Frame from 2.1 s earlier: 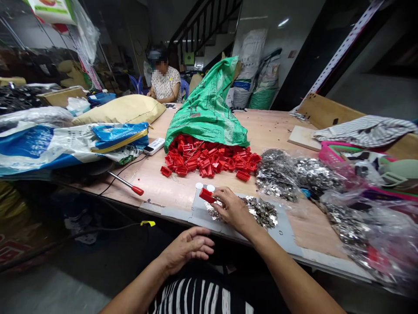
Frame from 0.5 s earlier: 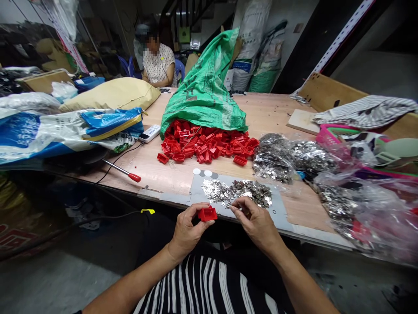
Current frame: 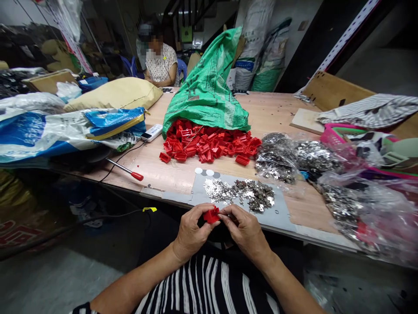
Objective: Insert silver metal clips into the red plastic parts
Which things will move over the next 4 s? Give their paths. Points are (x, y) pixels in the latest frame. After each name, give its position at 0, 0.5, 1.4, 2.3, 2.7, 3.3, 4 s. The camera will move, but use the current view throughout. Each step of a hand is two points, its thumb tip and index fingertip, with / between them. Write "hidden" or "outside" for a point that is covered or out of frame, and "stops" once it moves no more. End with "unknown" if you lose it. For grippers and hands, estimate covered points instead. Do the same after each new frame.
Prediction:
red plastic part: (212, 215) (211, 216) (212, 217) (213, 217) (214, 218) (216, 229) (216, 231)
small yellow-handled screwdriver: (226, 215) (226, 217) (226, 217) (234, 217) (235, 216) (232, 224) (229, 224)
left hand: (216, 221)/(216, 210) (215, 221)/(216, 210) (216, 221)/(217, 209) (218, 224)/(216, 210) (220, 225)/(219, 213) (223, 236)/(224, 223) (224, 241)/(223, 226)
right hand: (223, 213)/(221, 217) (223, 215)/(220, 218) (223, 216)/(221, 219) (222, 216)/(225, 216) (222, 216)/(226, 215) (223, 225)/(224, 224) (223, 232)/(220, 225)

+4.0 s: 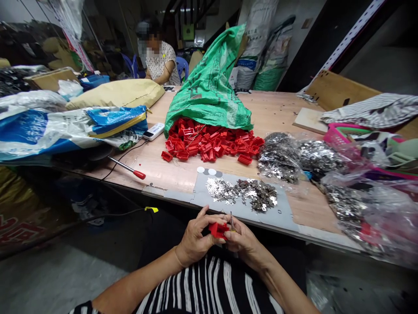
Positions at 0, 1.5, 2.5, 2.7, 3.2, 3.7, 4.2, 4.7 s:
red plastic part: (219, 230) (206, 212) (210, 218) (211, 218) (210, 214) (215, 220) (205, 202) (206, 203)
small yellow-handled screwdriver: (232, 223) (226, 202) (228, 211) (229, 211) (232, 210) (231, 215) (223, 209) (222, 212)
left hand: (227, 240)/(226, 226) (213, 216)/(209, 207) (213, 220)/(215, 210) (213, 221)/(215, 211) (215, 219)/(214, 208) (220, 228)/(219, 213) (208, 208)/(212, 193) (209, 209)/(215, 196)
right hand: (226, 231)/(222, 225) (216, 201)/(216, 204) (217, 208)/(220, 214) (217, 209)/(221, 215) (219, 208)/(223, 213) (220, 217)/(225, 217) (221, 213)/(213, 206) (220, 212)/(212, 210)

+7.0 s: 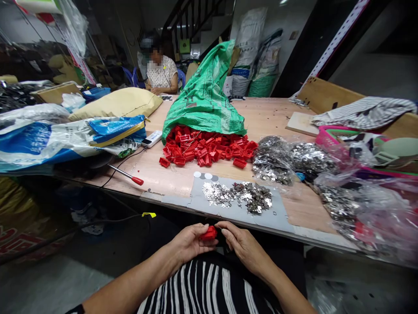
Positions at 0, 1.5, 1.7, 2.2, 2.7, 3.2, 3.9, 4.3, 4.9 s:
red plastic part: hidden (205, 166) (204, 192) (207, 226) (204, 215) (203, 211) (203, 212) (202, 215) (208, 228)
small yellow-handled screwdriver: hidden hidden hidden (228, 233) (234, 209) (235, 206) (226, 213) (224, 213) (217, 219)
left hand: (210, 226)/(209, 228) (209, 232)/(209, 226) (205, 234)/(207, 227) (208, 231)/(210, 220) (199, 211)/(197, 207) (206, 217)/(202, 203) (208, 220)/(205, 205) (198, 208)/(204, 200) (206, 215)/(213, 217)
right hand: (222, 229)/(214, 226) (208, 179)/(203, 175) (212, 204)/(204, 200) (219, 231)/(210, 220) (234, 209)/(230, 204) (232, 205)/(229, 204) (220, 212)/(217, 213) (217, 214)/(215, 215) (219, 221)/(209, 219)

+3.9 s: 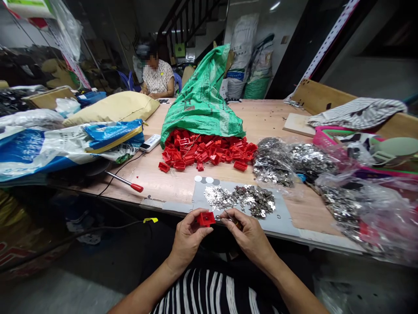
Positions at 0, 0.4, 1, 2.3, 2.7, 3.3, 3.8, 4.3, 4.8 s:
red plastic part: (206, 219) (205, 223) (212, 236) (213, 235) (214, 235) (214, 232) (214, 233) (215, 242) (216, 231)
small yellow-handled screwdriver: (230, 220) (228, 220) (221, 226) (230, 222) (231, 222) (230, 223) (231, 221) (231, 228) (234, 228)
left hand: (212, 228)/(207, 211) (201, 215)/(207, 206) (210, 222)/(217, 224) (212, 221)/(219, 220) (213, 221)/(218, 221) (211, 218)/(216, 218) (213, 220)/(218, 219) (216, 225)/(225, 225) (222, 238)/(223, 224)
right hand: (223, 219)/(220, 220) (221, 221)/(218, 222) (223, 228)/(212, 227) (220, 224)/(225, 226) (220, 224)/(225, 226) (220, 222)/(224, 229) (221, 223)/(225, 225) (220, 232)/(229, 231) (223, 227)/(228, 229)

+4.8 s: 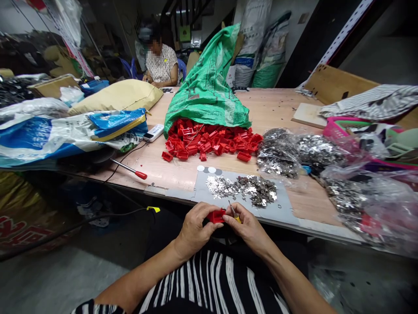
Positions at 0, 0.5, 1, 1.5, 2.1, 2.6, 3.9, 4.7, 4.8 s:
red plastic part: (217, 216) (217, 221) (218, 226) (204, 209) (204, 207) (205, 207) (208, 205) (204, 196) (204, 196)
small yellow-handled screwdriver: (235, 215) (233, 219) (233, 221) (229, 198) hidden hidden (227, 208) (216, 205) (216, 205)
left hand: (223, 223)/(224, 210) (224, 227)/(225, 216) (221, 232)/(221, 220) (206, 212)/(204, 200) (206, 211)/(204, 199) (206, 210)/(205, 197) (209, 206)/(209, 191) (209, 202)/(212, 189) (209, 202)/(212, 189)
right hand: (224, 214)/(229, 216) (223, 219)/(224, 216) (227, 226)/(226, 222) (228, 198)/(224, 196) (221, 195)/(219, 196) (226, 195)/(225, 194) (215, 213)/(217, 212) (218, 204)/(212, 203) (218, 204)/(212, 203)

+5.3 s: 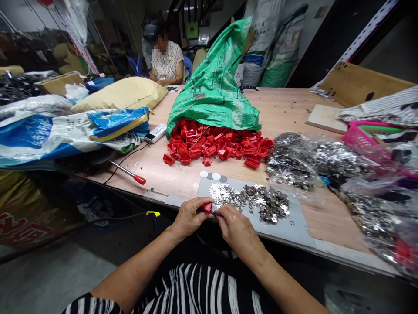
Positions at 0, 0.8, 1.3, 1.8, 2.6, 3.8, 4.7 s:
red plastic part: (207, 208) (201, 215) (208, 225) (210, 237) hidden hidden hidden
red plastic part: (207, 161) (207, 161) (207, 161) (207, 161) (207, 161) (203, 189) (214, 214)
small yellow-handled screwdriver: (216, 214) (228, 222) hidden hidden hidden (250, 212) (232, 213)
left hand: (211, 214)/(215, 201) (207, 216)/(203, 208) (204, 214)/(209, 217) (209, 227)/(208, 230) (217, 234)/(219, 232) (207, 187)/(199, 175) (218, 219)/(216, 205)
right hand: (219, 215)/(213, 217) (227, 224)/(218, 214) (218, 228)/(209, 215) (235, 225)/(225, 222) (243, 211)/(241, 210) (249, 213)/(245, 210) (228, 211)/(223, 212)

